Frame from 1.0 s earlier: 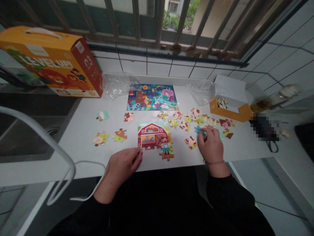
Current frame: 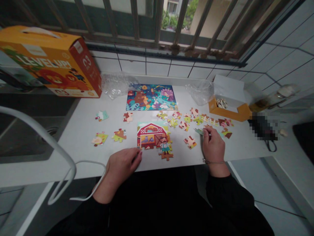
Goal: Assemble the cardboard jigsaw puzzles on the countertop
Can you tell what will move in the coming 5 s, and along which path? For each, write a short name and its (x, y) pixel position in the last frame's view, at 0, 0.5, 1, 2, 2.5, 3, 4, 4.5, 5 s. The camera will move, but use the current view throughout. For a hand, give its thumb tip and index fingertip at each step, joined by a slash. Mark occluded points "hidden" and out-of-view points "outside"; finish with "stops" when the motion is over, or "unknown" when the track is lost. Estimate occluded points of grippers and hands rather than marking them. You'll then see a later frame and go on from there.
mint green puzzle piece: (200, 131) (194, 135) stops
green puzzle piece with cream sheep: (100, 139) (100, 139) (101, 138) (101, 146) (118, 154) (144, 156) stops
left hand: (141, 153)/(140, 154) (141, 154)/(139, 157) (104, 142)/(97, 138) (104, 152)/(97, 145) (121, 160)/(118, 149) (144, 164)/(144, 154) (145, 165)/(147, 154) (135, 149)/(132, 136) (119, 141)/(119, 131)

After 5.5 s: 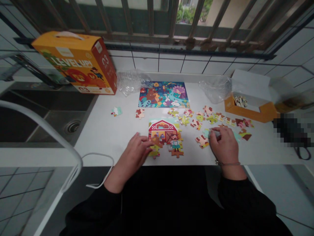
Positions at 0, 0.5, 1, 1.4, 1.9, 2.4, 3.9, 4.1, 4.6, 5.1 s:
partly assembled barn puzzle: (165, 134) (165, 134) (165, 134) (165, 134) (165, 134) (165, 134) (157, 130) (152, 130) (158, 130) (159, 129)
tan and lime puzzle piece: (155, 142) (165, 150) (167, 151) hidden hidden hidden hidden hidden hidden hidden
red and cream puzzle piece: (140, 113) (140, 113) (140, 113) (140, 113) (140, 113) (140, 113) (139, 113) (135, 112) (133, 110) (133, 110)
left hand: (149, 149)/(154, 145) (159, 156)/(164, 150) (158, 156)/(168, 151) (164, 159)/(170, 151) (165, 164)/(171, 151) (167, 168)/(171, 153) (153, 149)/(161, 144) (148, 150)/(156, 144) (155, 148)/(164, 143) (156, 146)/(164, 141)

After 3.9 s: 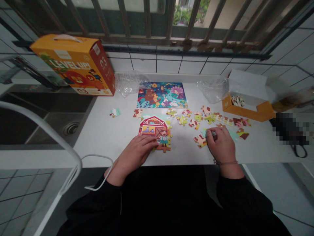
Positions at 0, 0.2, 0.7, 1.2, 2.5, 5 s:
red and cream puzzle piece: (137, 113) (134, 113) (131, 112) stops
left hand: (151, 149)/(160, 145) (147, 150)/(155, 145) (153, 148)/(162, 143) (154, 146)/(162, 141) (146, 148)/(147, 146) (146, 148)/(147, 146)
right hand: (209, 132)/(208, 132) (209, 132)/(208, 132) (209, 132)/(208, 132) (209, 132)/(208, 131) (213, 134)/(213, 133) (228, 118)/(233, 116)

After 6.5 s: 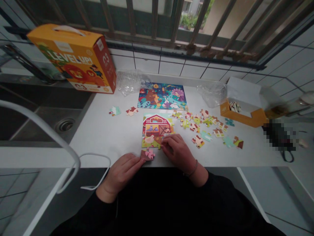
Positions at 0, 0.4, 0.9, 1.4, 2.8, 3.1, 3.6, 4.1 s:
brown corner puzzle piece with pink pig: (148, 155) (148, 154) (149, 153) (149, 153) (154, 152) stops
pink pig puzzle piece with blue back: (230, 122) (230, 122) (230, 122) (230, 122) (232, 125) (200, 133) (161, 153) (157, 153)
left hand: (137, 166)/(147, 160) (138, 165)/(148, 159) (144, 161)/(149, 157) (147, 161)/(152, 155) (148, 157)/(152, 151) stops
right hand: (162, 146)/(160, 145) (160, 154)/(153, 150) (159, 155)/(151, 150) (159, 156)/(151, 150) (232, 126)/(235, 121) (199, 135)/(202, 127) (163, 151)/(163, 145) (161, 150)/(163, 149)

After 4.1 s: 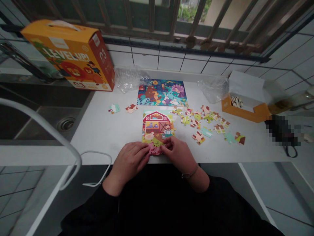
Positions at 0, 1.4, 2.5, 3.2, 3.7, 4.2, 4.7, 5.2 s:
brown and green edge puzzle piece: (240, 138) (240, 138) (248, 143) (172, 145) (171, 146) (170, 147) (171, 148) (173, 148)
left hand: (148, 155)/(151, 149) (153, 154)/(155, 149) (152, 153)/(155, 148) (152, 153)/(155, 148) (152, 153)/(155, 149) (152, 153)/(154, 148) (155, 153)/(157, 149) (170, 160)/(176, 145)
right hand: (161, 147)/(163, 145) (187, 138)/(187, 140) (240, 144)/(249, 144) (172, 145)/(174, 141) (170, 147)/(172, 143) (173, 145)/(175, 142) (198, 142)/(200, 138) (196, 143)/(194, 139)

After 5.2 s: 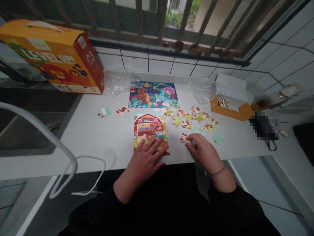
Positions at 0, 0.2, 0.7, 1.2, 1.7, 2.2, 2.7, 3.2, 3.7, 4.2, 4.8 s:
partly assembled barn puzzle: (151, 132) (151, 132) (150, 132) (143, 133) stops
green puzzle piece with cream sheep: (140, 139) (141, 139) (141, 140) (133, 141) stops
brown and green edge puzzle piece: (165, 150) (165, 150) (165, 150) (156, 150) stops
brown puzzle piece with fence pattern: (209, 128) (209, 128) (209, 128) (209, 128) (209, 127) (207, 128) (168, 147) (189, 138) (186, 138) (186, 138) hidden
lime and red puzzle piece: hidden hidden (180, 114) (180, 114) (180, 114) (180, 114) (180, 114) (180, 114) (179, 113) (180, 110) (166, 136)
left hand: (163, 162)/(168, 147) (162, 165)/(166, 147) (161, 167)/(164, 149) (152, 166)/(156, 150) (154, 164)/(155, 150) stops
right hand: (188, 144)/(186, 140) (187, 144)/(185, 141) (179, 146)/(177, 144) (163, 152)/(160, 152) (207, 130)/(210, 127) (205, 131)/(210, 124) (168, 151)/(167, 143) (186, 137)/(187, 133) (177, 114)/(184, 112) (181, 114)/(181, 109) (168, 134)/(166, 130)

